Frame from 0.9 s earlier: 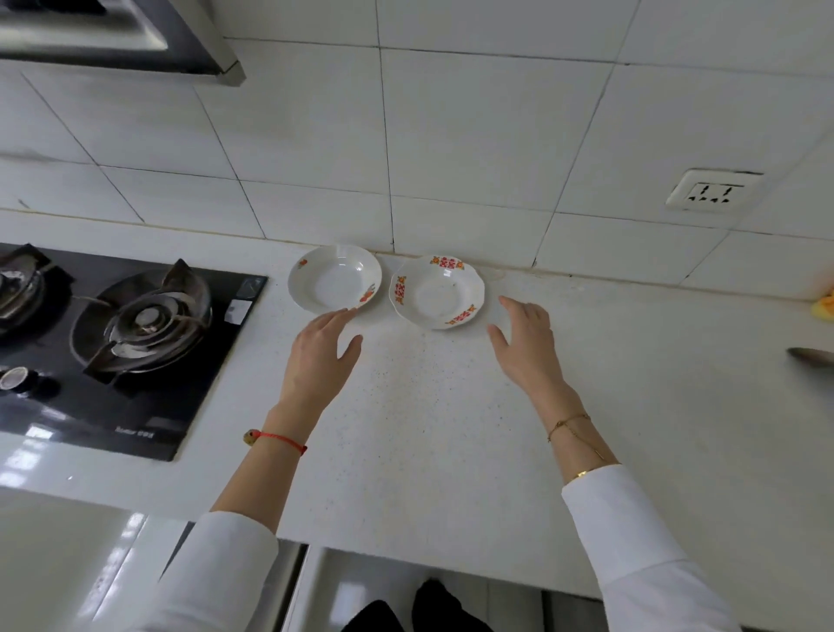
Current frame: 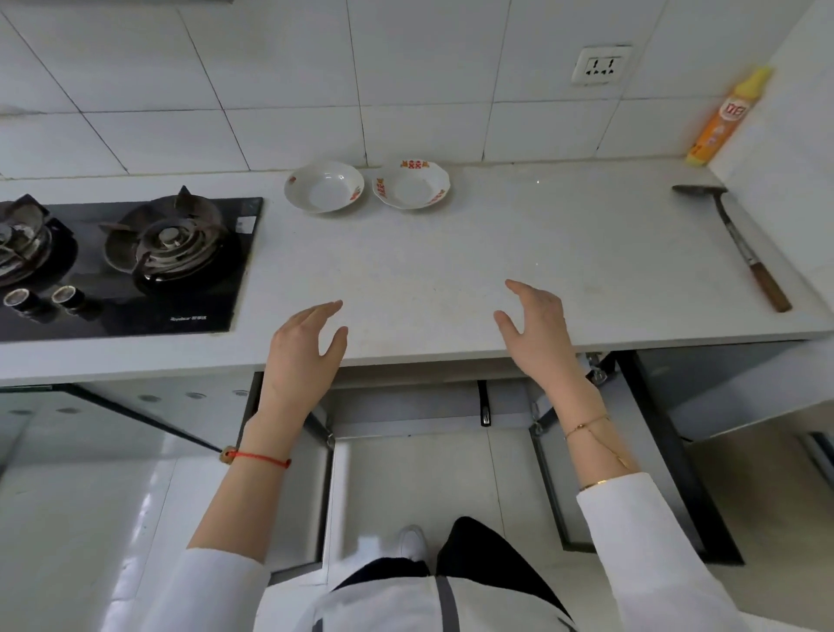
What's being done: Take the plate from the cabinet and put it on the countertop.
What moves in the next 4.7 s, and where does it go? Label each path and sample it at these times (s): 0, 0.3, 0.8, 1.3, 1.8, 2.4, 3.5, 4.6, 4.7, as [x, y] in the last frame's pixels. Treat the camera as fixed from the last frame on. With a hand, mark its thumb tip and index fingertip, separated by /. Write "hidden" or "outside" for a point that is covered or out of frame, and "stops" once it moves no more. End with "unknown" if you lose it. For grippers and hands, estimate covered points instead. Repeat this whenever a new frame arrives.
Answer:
white plate with blue flowers: hidden hidden [524, 352] [524, 352] [524, 352] [512, 341] [500, 385] [491, 404] [497, 416]
left hand: [340, 330]/[338, 303] [373, 364]/[370, 335] [461, 436]/[456, 407] [480, 396]/[476, 379] [480, 355]/[470, 338] [487, 339]/[482, 331] [472, 388]/[463, 369] [460, 434]/[447, 405] [464, 448]/[449, 418]
right hand: [501, 310]/[511, 280] [539, 350]/[547, 318] [611, 411]/[610, 385] [568, 385]/[570, 370] [537, 352]/[542, 342] [531, 340]/[531, 334] [515, 379]/[520, 364] [513, 416]/[518, 401] [520, 428]/[524, 415]

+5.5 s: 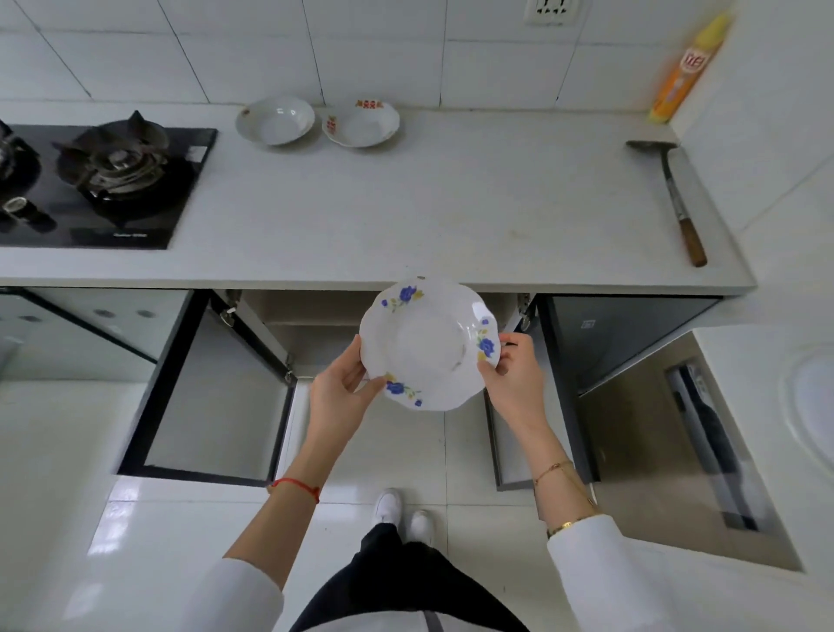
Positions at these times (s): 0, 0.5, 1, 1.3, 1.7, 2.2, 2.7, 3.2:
white plate with blue flowers: [429, 343] [434, 315] [439, 244] [444, 184] [452, 130] [454, 113] [446, 121] [446, 120]
left hand: [385, 385]/[368, 333] [386, 356]/[372, 303] [398, 279]/[380, 239] [408, 211]/[393, 176] [420, 152]/[408, 125] [434, 132]/[421, 116] [428, 136]/[414, 121] [421, 131]/[408, 121]
right hand: [479, 361]/[497, 339] [487, 331]/[504, 309] [486, 261]/[501, 242] [486, 202]/[499, 188] [488, 148]/[501, 138] [486, 128]/[494, 120] [473, 132]/[482, 126] [473, 131]/[482, 128]

